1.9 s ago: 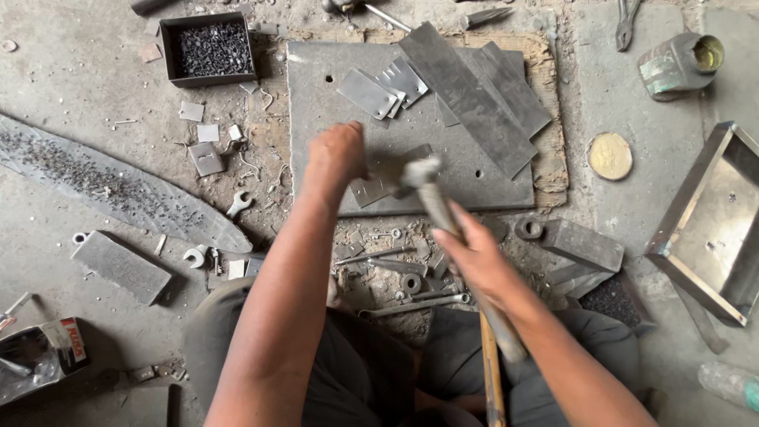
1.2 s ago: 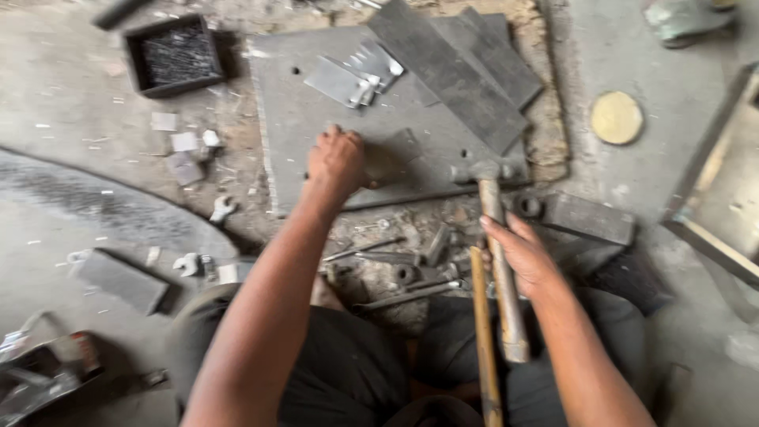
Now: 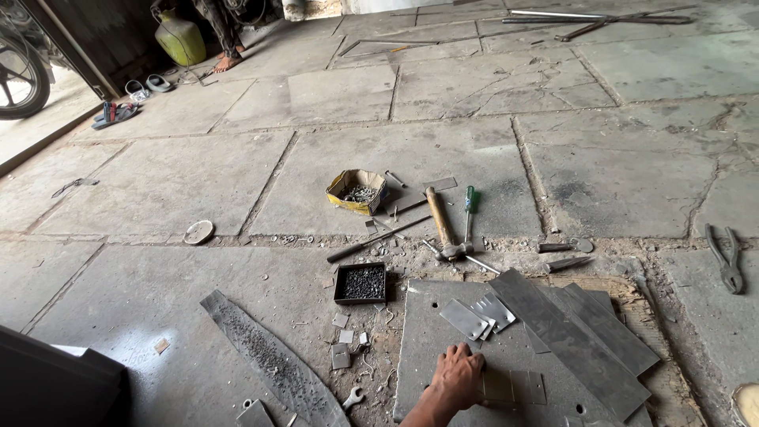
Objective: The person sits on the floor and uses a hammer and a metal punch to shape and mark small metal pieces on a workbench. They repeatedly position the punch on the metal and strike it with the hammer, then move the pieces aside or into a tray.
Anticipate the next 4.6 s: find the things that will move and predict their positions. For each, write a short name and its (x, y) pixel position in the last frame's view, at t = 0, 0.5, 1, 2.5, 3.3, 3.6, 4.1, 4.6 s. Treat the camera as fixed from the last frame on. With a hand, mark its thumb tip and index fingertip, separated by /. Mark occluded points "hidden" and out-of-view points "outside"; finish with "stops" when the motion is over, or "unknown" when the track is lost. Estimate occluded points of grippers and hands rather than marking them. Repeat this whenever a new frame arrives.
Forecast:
left hand: (486, 405)/(476, 366) (485, 397)/(480, 365) (491, 403)/(487, 371) (499, 394)/(488, 386) (484, 411)/(486, 423) outside/(489, 422) outside outside

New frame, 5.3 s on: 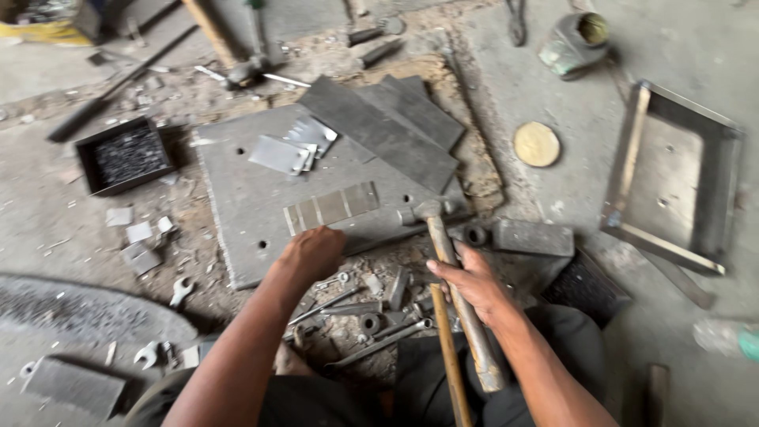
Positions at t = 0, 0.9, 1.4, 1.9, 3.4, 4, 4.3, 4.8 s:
ball-peen hammer with worn greyish handle: (457, 291) (497, 260) (526, 253) (549, 237) (576, 221) stops
ball-peen hammer with yellow handle: (448, 352) (448, 352) (448, 352) (448, 352) (422, 332) (426, 310) (426, 324) (425, 349)
left hand: (338, 258)/(333, 252) (325, 263)/(314, 262) (335, 259)/(327, 249) (324, 242)/(329, 244) (213, 413)/(185, 385) (230, 374)/(197, 354) (195, 353)/(160, 326) (68, 392)/(126, 374)
right hand: (429, 265)/(433, 252) (473, 255)/(494, 218) (506, 237)/(520, 205) (557, 255)/(569, 222) (395, 308)/(417, 264) (402, 300)/(426, 261) (398, 305)/(419, 261) (395, 309)/(413, 271)

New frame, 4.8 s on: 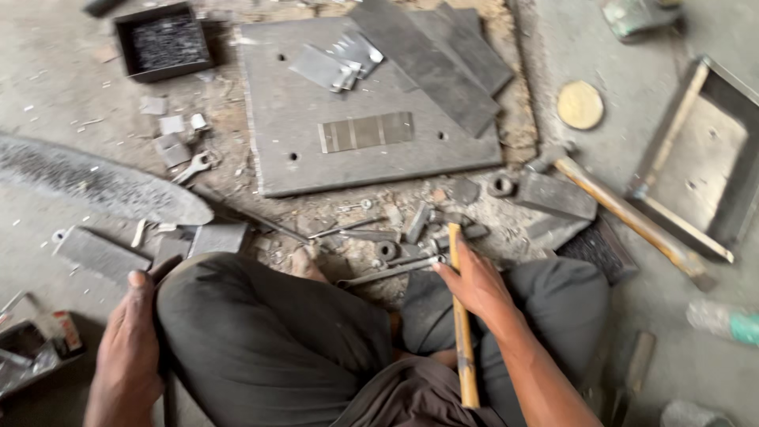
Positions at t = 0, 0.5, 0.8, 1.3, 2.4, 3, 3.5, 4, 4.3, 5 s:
ball-peen hammer with yellow handle: (461, 308) (480, 313) (480, 313) (480, 313) (480, 313) (472, 292) (482, 290) (511, 202) (475, 147) (471, 166)
dark steel chisel punch: (370, 235) (370, 235) (370, 235) (370, 235) (420, 181) (367, 91) (372, 101) (379, 99) (405, 100) (399, 107)
left hand: (134, 275)/(179, 272) (452, 228)/(442, 172) (427, 201)/(411, 186) (398, 221)/(376, 211) (414, 193)/(401, 194) (376, 91)/(367, 78) (380, 98)/(373, 88) (392, 101)/(380, 86) (410, 112)/(407, 98) (410, 116)/(405, 105)
right hand: (437, 266)/(459, 233) (568, 231)/(576, 211) (511, 245)/(525, 219) (509, 249)/(523, 219) (497, 254)/(513, 224) (454, 283)/(475, 237) (478, 284)/(471, 286) (498, 229)/(517, 181) (464, 174)/(484, 122) (461, 183)/(477, 136)

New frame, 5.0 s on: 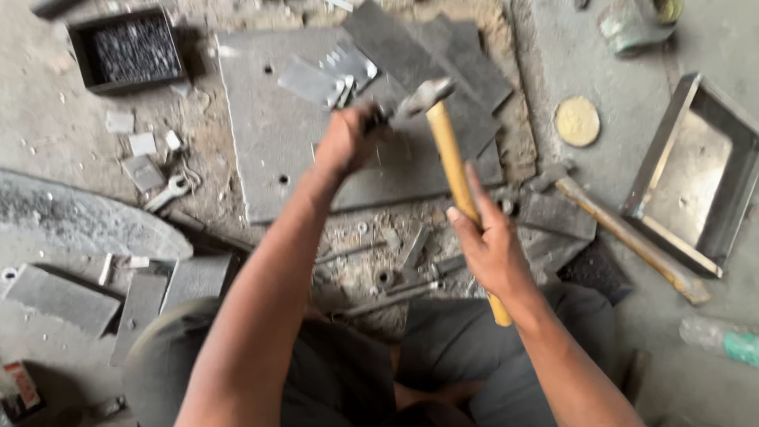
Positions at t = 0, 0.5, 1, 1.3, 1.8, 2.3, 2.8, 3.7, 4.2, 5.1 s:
ball-peen hammer with yellow handle: (465, 202) (508, 236) (522, 228) (619, 185) (470, 234) (484, 235) (557, 154) (531, 126) (489, 200) (431, 273)
dark steel chisel punch: (377, 119) (373, 116) (374, 122) (380, 129) (326, 95) (323, 102) (334, 104) (333, 113) (333, 119) (334, 121)
left hand: (388, 128)/(383, 115) (383, 117)/(380, 100) (385, 124)/(377, 114) (386, 137)/(387, 119) (339, 94)/(332, 73) (332, 99)/(323, 83) (348, 114)/(339, 94) (344, 109)/(340, 92) (343, 119)/(337, 102) (351, 131)/(341, 121)
right hand: (450, 214)/(468, 163) (492, 250)/(515, 201) (509, 250)/(534, 195) (549, 239)/(603, 199) (456, 245)/(474, 198) (470, 252)/(488, 203) (517, 208)/(564, 155) (447, 131)/(455, 130) (470, 226)/(478, 199) (422, 283)/(419, 259)

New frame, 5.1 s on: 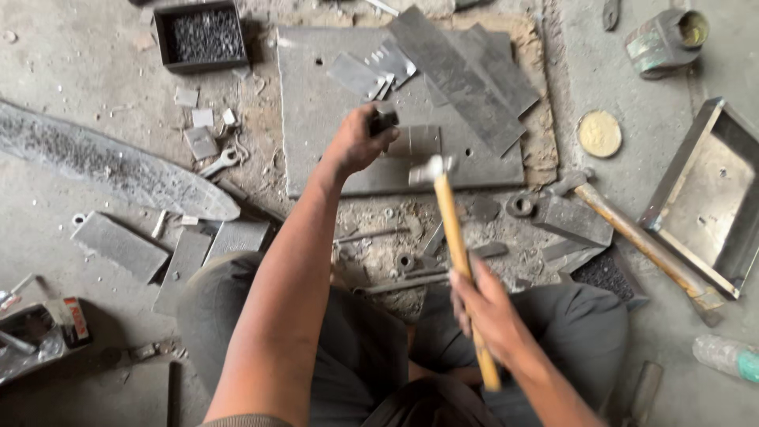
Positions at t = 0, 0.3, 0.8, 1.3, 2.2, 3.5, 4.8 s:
ball-peen hammer with worn greyish handle: (634, 243) (634, 243) (634, 243) (634, 243) (634, 243) (656, 196) (449, 132)
ball-peen hammer with yellow handle: (461, 267) (462, 309) (470, 301) stops
dark steel chisel punch: (382, 121) (375, 115) (367, 108) (351, 101) (359, 127) (354, 216) (354, 216)
thin scored metal strip: (398, 141) (399, 135) (384, 115) (381, 115) (302, 75) stops
thin shiny metal strip: (355, 75) (355, 75) (355, 75) (355, 75) (355, 75) (394, 131) (376, 142)
left hand: (397, 131)/(388, 122) (390, 157)/(369, 116) (364, 123)/(353, 100) (368, 133)/(340, 97) (359, 152)/(345, 144) (401, 104)/(404, 97) (375, 141)/(352, 114)
right hand: (451, 276)/(450, 255) (446, 309)/(443, 287) (465, 278)/(489, 242) (464, 270)/(485, 244) (461, 265)/(478, 241) (613, 218)/(643, 198) (428, 160)/(444, 116)

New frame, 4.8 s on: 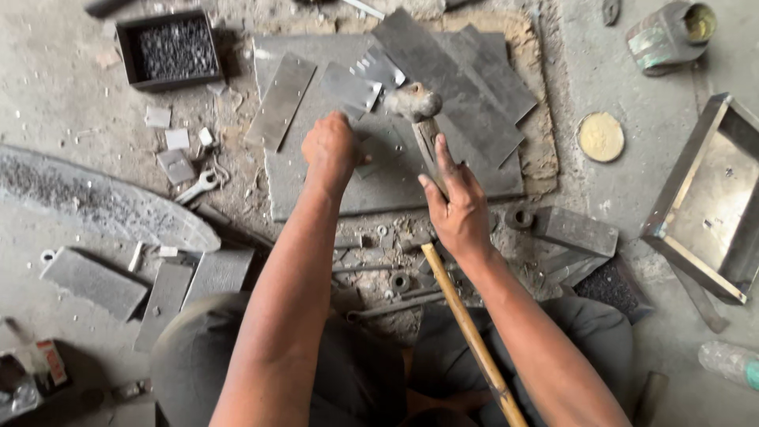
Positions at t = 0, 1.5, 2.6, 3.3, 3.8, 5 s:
ball-peen hammer with worn greyish handle: (441, 172) (466, 220) (453, 203) (473, 210) (483, 208) (488, 208)
thin shiny metal strip: (368, 164) (374, 162) (383, 164) (364, 163) (307, 83) (293, 95)
thin shiny metal strip: (351, 88) (351, 88) (351, 88) (351, 88) (351, 88) (373, 174)
left hand: (367, 161)/(342, 134) (371, 154)/(364, 145) (375, 170)/(357, 138) (352, 145)/(345, 138) (354, 113)/(316, 62) (362, 170)/(335, 149)
right hand: (422, 184)/(437, 141) (447, 219)/(474, 179) (439, 202)/(447, 166) (456, 203)/(474, 168) (467, 210)/(481, 173) (471, 202)/(491, 165)

